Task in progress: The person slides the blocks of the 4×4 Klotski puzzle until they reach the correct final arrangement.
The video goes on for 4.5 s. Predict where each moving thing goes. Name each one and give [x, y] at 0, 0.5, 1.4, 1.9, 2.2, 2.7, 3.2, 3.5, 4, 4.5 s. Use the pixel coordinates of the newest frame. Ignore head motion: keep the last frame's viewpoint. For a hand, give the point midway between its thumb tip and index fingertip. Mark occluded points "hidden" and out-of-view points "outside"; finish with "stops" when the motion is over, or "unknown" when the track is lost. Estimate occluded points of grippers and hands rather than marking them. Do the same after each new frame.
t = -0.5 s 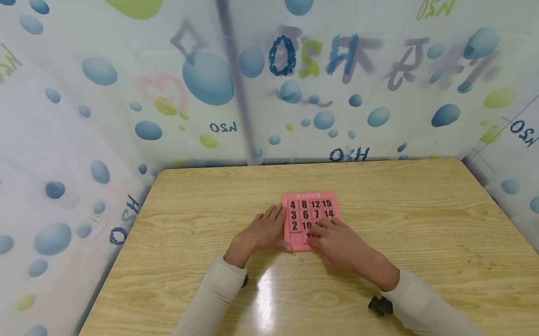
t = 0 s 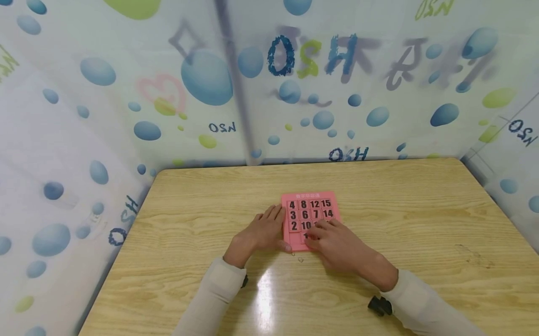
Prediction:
pink number tile 1: [307, 237] [302, 237] [296, 237] stops
right hand: [304, 246] [300, 247] [294, 248] [302, 244] [311, 244] [318, 245] [318, 246] [315, 246] [312, 247] [308, 248]

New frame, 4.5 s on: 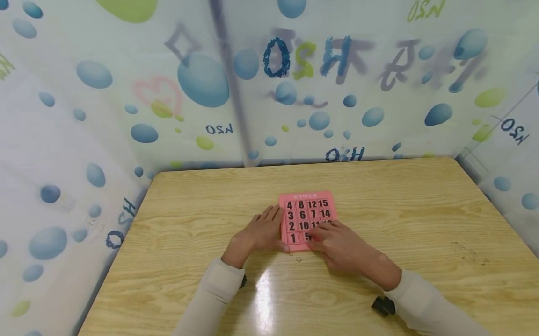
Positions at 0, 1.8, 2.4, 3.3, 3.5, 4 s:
pink number tile 9: hidden [330, 235] [327, 236] [318, 236] stops
right hand: [306, 247] [327, 242] [323, 244] [314, 246] [315, 245] [325, 232]

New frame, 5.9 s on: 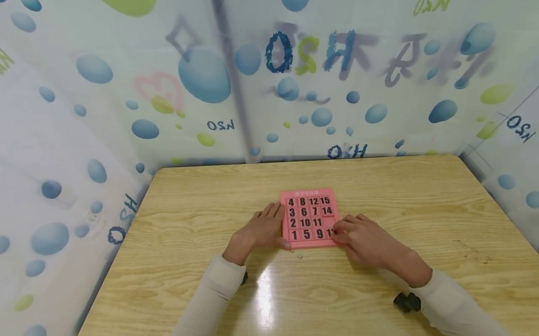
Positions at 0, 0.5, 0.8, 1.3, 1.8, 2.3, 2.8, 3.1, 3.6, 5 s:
pink number tile 14: [327, 211] [327, 211] [327, 211] [327, 212] [327, 215] [329, 219] [329, 222] [329, 222] hidden [329, 222]
right hand: [330, 241] [324, 224] [320, 220] [319, 222] [320, 225] [321, 229] [322, 232] [322, 233] [320, 226] [318, 217]

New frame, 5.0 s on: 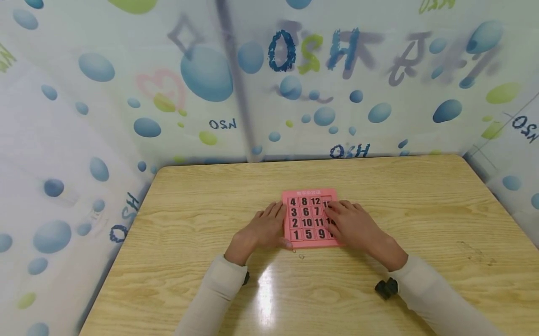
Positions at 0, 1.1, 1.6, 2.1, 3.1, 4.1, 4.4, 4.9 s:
right hand: [320, 217] [321, 223] [310, 216] [307, 214] [316, 213] [310, 212] [302, 212] [297, 214]

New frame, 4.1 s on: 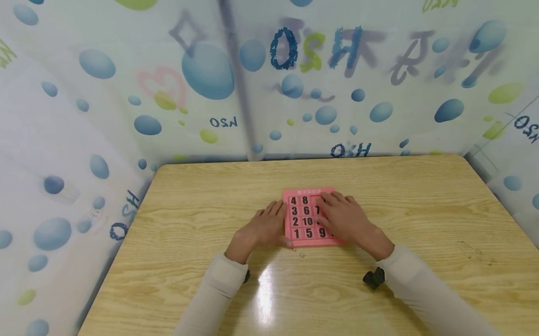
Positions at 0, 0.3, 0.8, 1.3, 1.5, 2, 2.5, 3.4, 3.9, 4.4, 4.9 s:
pink number tile 8: [305, 200] [305, 200] [306, 200] [308, 200] [310, 200] [314, 200] [316, 200] hidden hidden hidden hidden
right hand: [311, 211] [303, 211] [297, 213] [300, 213] [302, 212] [306, 212] [308, 211] [289, 212] [288, 213] [292, 212] [297, 212]

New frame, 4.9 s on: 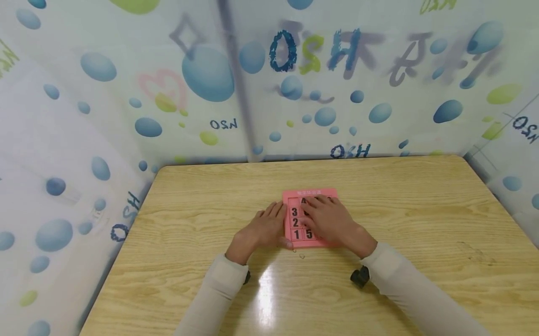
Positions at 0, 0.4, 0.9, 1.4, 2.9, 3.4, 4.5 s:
right hand: [296, 213] [298, 213] [294, 219] [285, 224] [285, 214] [289, 222] [288, 234]

